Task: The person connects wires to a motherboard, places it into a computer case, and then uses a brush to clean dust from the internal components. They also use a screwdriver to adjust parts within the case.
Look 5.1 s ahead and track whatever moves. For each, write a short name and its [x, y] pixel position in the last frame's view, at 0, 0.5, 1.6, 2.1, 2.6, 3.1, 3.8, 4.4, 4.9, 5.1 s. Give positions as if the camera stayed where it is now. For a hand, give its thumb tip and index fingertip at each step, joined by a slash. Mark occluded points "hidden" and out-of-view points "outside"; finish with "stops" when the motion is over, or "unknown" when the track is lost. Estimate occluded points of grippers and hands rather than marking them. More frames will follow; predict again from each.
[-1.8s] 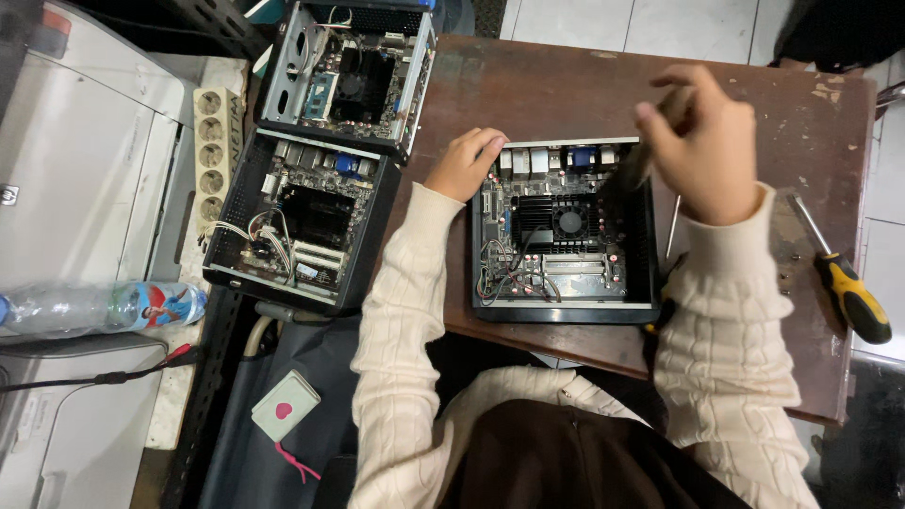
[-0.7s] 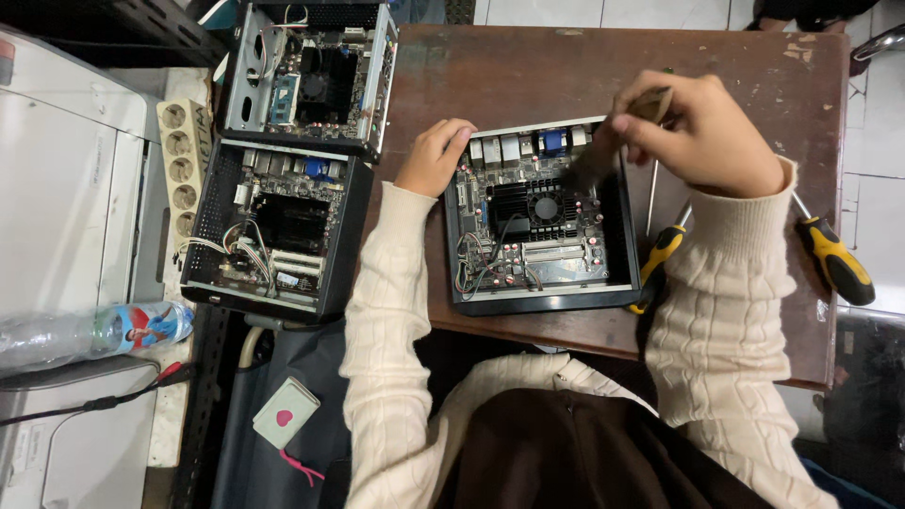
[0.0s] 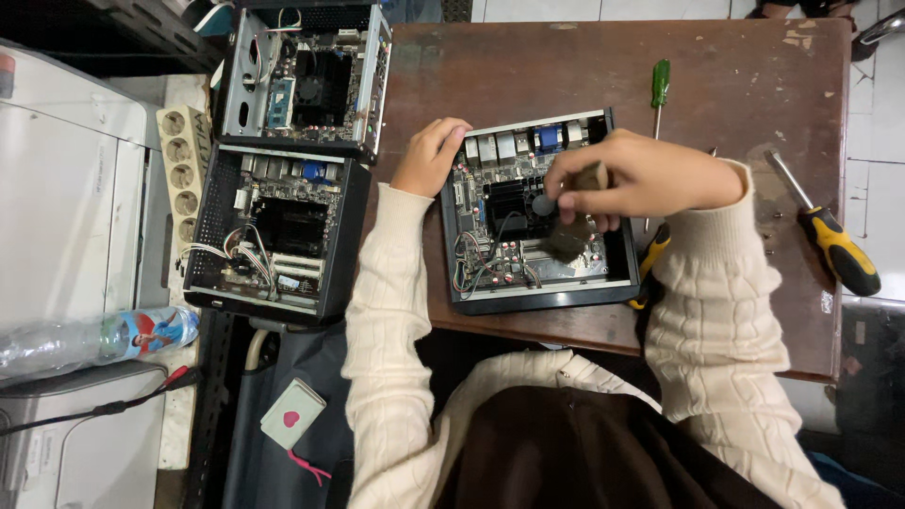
wooden-handled paintbrush: [580, 215] [616, 204] [726, 124] [696, 92] stops
long yellow-and-black screwdriver: [656, 250] [656, 250] [656, 250] [656, 250] [656, 250] [656, 250] [656, 250] [656, 250] [665, 243] [754, 318]
left hand: [461, 130]/[469, 132] [461, 128]/[469, 131] [467, 136]/[475, 132] [465, 136]/[476, 141] [463, 133]/[471, 122] [491, 201]/[503, 185] [567, 312]/[572, 300] [588, 330]/[590, 330] [564, 271]/[566, 271] [560, 267]/[567, 264]
right hand: [561, 207]/[551, 207] [602, 188]/[586, 175] [755, 179]/[750, 174] [809, 212]/[799, 208] [761, 263]/[771, 258] [765, 250]/[775, 256] [714, 278]/[719, 280] [590, 328]/[590, 332] [670, 299]/[649, 268] [763, 354]/[825, 349]

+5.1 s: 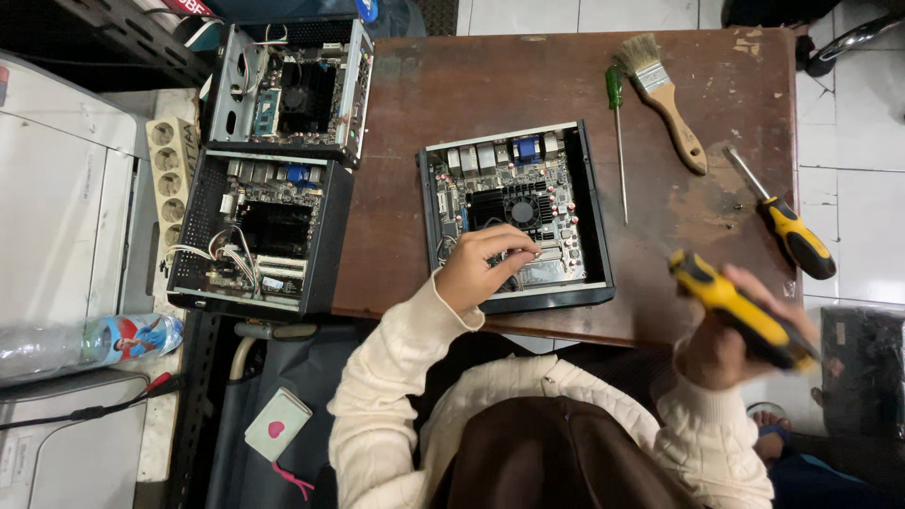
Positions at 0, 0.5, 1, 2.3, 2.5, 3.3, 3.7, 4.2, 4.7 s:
long yellow-and-black screwdriver: [714, 294] [688, 336] [695, 345] [707, 154] [665, 123] [641, 113] [638, 113] [639, 116] [634, 105]
small metal screw: [539, 253] [536, 250] [537, 259] [559, 149] [550, 135] [548, 127] [545, 129] [547, 135] [545, 138]
left hand: [531, 253]/[538, 250] [528, 248]/[537, 248] [536, 255]/[537, 256] [548, 160]/[564, 139] [537, 161]/[556, 151] [545, 157]/[552, 142] stops
right hand: [723, 326]/[777, 317] [731, 388]/[765, 358] [742, 407]/[773, 366] [723, 159]/[770, 120] [674, 121]/[713, 93] [631, 114]/[672, 85] [629, 113]/[670, 84] [627, 114]/[667, 87] [621, 99]/[663, 74]

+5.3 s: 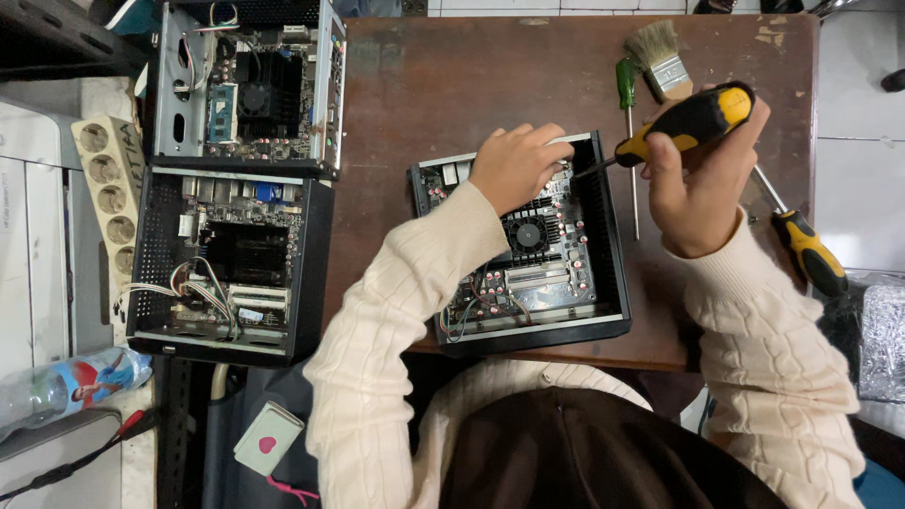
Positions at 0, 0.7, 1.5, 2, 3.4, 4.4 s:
long yellow-and-black screwdriver: [670, 130] [637, 134] [614, 127] [615, 123] [640, 113] [649, 133]
left hand: [557, 167]/[561, 160] [558, 167]/[564, 160] [558, 165]/[566, 157] [558, 173]/[571, 156] [622, 153]/[607, 110] [618, 172]/[610, 137]
right hand: [655, 133]/[709, 104] [606, 125]/[661, 85] [648, 112]/[608, 65] [606, 103]/[609, 67] [606, 127]/[637, 74] [620, 131]/[683, 93]

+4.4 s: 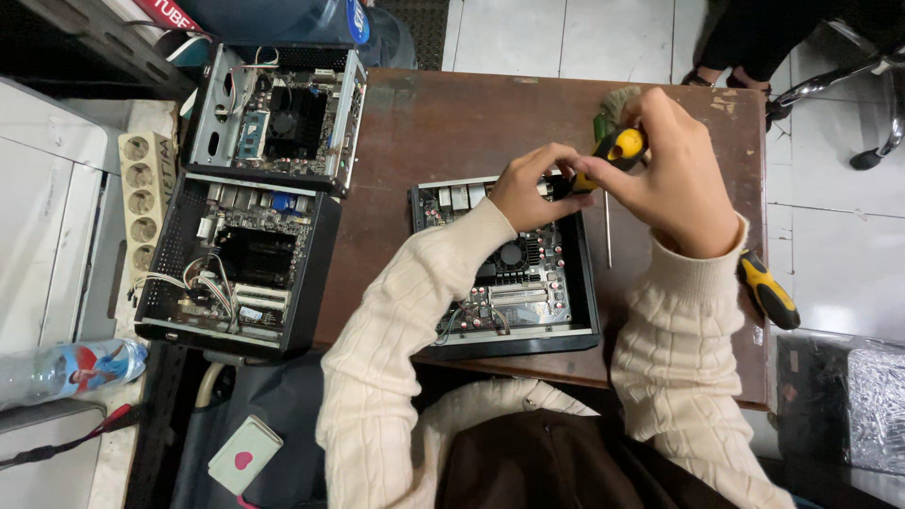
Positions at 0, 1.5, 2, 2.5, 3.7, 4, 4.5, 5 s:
long yellow-and-black screwdriver: [604, 160] [587, 158] [595, 155] [590, 162] [587, 155] [595, 151] [597, 153] [578, 151]
left hand: [586, 197]/[578, 167] [577, 188]/[572, 169] [586, 197]/[573, 176] [585, 198]/[572, 177] [584, 200]/[577, 168] [583, 193]/[573, 172] [578, 191]/[569, 185] [580, 192]/[561, 182]
right hand: [581, 157]/[629, 129] [592, 163]/[583, 120] [568, 157]/[626, 140] [597, 158]/[572, 131] [569, 159]/[603, 136] [569, 143]/[625, 140] [601, 149]/[580, 109] [555, 153]/[589, 129]

